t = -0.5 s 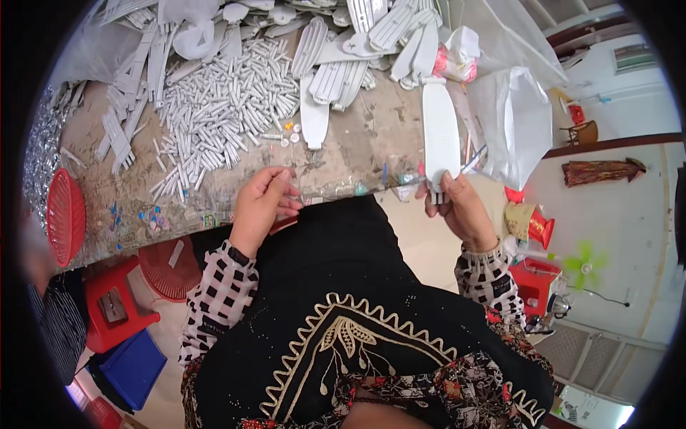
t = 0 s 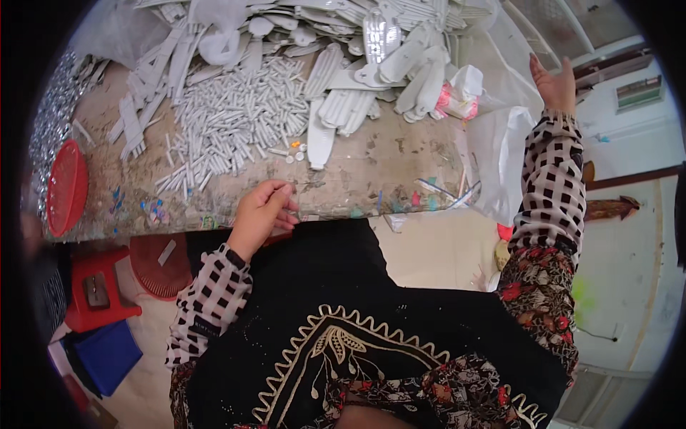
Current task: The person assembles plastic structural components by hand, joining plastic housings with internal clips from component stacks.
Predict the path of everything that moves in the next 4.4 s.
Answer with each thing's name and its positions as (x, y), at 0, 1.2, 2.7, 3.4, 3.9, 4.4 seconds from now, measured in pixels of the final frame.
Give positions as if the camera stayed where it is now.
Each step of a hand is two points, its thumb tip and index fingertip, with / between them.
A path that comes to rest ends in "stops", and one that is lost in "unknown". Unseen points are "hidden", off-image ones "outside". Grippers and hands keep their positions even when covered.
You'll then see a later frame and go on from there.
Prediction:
white curved plastic housing: hidden (253, 170) (269, 162) (248, 185) (251, 196) (243, 201)
white pronged plastic clip: (132, 125) (132, 125) (164, 188) (220, 206) (223, 212) (229, 218)
left hand: (287, 187)/(294, 189) (227, 172)/(240, 173) (136, 148)/(174, 118) (209, 184)/(222, 143) (222, 195)/(227, 151) (223, 195)/(226, 157)
right hand: (547, 57)/(530, 55) (308, 157)/(303, 148) (278, 188)/(285, 160) (262, 226)/(250, 180) (269, 237)/(252, 186) (260, 236)/(248, 206)

